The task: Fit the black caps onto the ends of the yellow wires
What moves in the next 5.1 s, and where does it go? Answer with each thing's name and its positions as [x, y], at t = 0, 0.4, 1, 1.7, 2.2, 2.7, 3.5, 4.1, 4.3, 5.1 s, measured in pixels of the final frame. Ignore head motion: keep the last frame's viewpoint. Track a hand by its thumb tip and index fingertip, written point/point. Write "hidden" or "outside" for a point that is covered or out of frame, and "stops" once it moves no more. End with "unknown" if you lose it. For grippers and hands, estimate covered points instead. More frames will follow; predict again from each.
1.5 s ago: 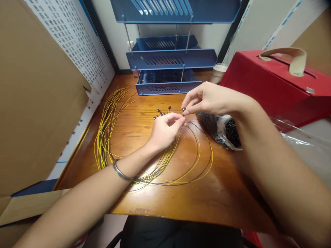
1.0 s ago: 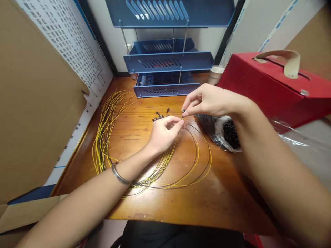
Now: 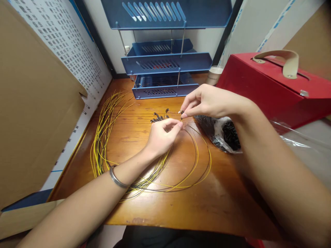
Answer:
yellow and black wire: [170, 153] [170, 155] [172, 154] [176, 155] [177, 155] [179, 155] [181, 156] [184, 156] [185, 156] [188, 156]
left hand: [183, 124]/[184, 128] [183, 123]/[184, 128] [183, 124]/[184, 131] [189, 124]/[189, 131] [187, 127]/[190, 132] [187, 125]/[189, 131] [188, 127]/[191, 133] [189, 124]/[192, 131] [190, 128]/[192, 136] [191, 128]/[192, 134]

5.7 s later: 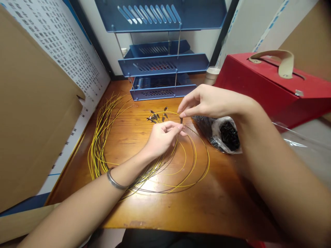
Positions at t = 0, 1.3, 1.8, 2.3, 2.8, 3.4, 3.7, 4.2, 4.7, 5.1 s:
right hand: [179, 117]/[180, 117] [179, 118]/[176, 118] [180, 117]/[177, 117] [180, 118]/[177, 119] [180, 107]/[178, 106] [177, 109]/[175, 110] [176, 113]/[175, 114] [178, 105]/[177, 106] [178, 116]/[175, 116] [181, 98]/[178, 96]

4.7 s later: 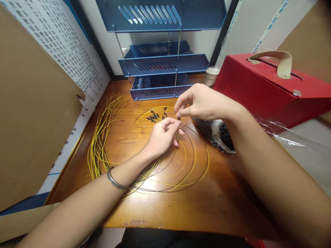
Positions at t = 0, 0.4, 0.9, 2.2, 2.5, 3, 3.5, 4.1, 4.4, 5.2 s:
yellow and black wire: [186, 153] [186, 153] [185, 153] [186, 152] [186, 152] [178, 113] [175, 112] [171, 111] [173, 102] [174, 108]
right hand: [177, 115]/[175, 116] [181, 97]/[178, 96] [180, 118]/[175, 118] [177, 111]/[175, 109] [181, 123]/[175, 120] [176, 105]/[173, 104] [179, 117]/[174, 115] [181, 120]/[176, 120] [178, 110]/[175, 109] [179, 112]/[179, 110]

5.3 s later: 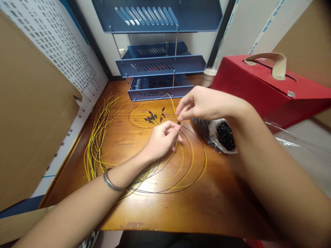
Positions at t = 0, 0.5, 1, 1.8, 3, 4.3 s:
yellow and black wire: [174, 109] [171, 105] [171, 103] [169, 104] [168, 86] [173, 89]
right hand: [180, 119]/[178, 119] [178, 121]/[176, 120] [177, 118]/[175, 115] [175, 119]/[174, 119] [172, 105]/[171, 104] [174, 118]/[179, 119]

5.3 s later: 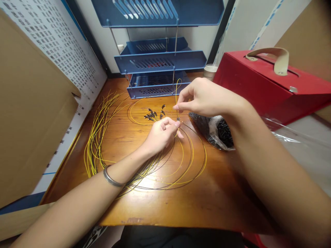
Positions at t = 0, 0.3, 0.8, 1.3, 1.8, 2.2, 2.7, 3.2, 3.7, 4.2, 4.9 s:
yellow and black wire: [177, 85] [178, 87] [177, 86] [177, 84] [181, 87] [181, 81] [181, 83] [185, 74] [186, 76] [175, 93] [173, 89]
left hand: [183, 121]/[177, 128] [181, 121]/[178, 128] [181, 119]/[177, 128] [184, 120]/[178, 128] [184, 121]/[179, 127] [183, 121]/[178, 127] [182, 121]/[179, 127] [183, 121]/[179, 128] [184, 128]/[178, 132] [181, 122]/[179, 125] [189, 126]/[174, 115]
right hand: [173, 109]/[179, 112] [173, 107]/[181, 112] [174, 109]/[180, 112] [173, 108]/[178, 111] [175, 113]/[180, 116] [175, 106]/[178, 110] [174, 114]/[177, 116] [175, 101]/[177, 104] [178, 104]/[181, 106] [182, 119]/[180, 121] [177, 116]/[177, 120]

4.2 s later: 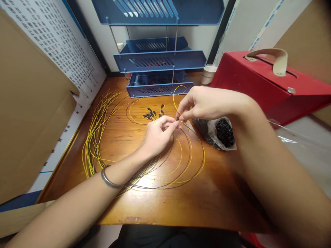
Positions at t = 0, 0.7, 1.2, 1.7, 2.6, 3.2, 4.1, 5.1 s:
yellow and black wire: [174, 92] [172, 88] [179, 100] [186, 104] [189, 99] [179, 105] [180, 108] [149, 116]
left hand: [180, 122]/[178, 125] [188, 126]/[174, 114] [183, 123]/[173, 118] [183, 124]/[177, 124] [194, 169]/[189, 169] [181, 131]/[179, 142] [174, 118]/[181, 131] [110, 87]/[119, 101]
right hand: [181, 119]/[179, 121] [176, 115]/[176, 119] [204, 112]/[230, 119] unknown

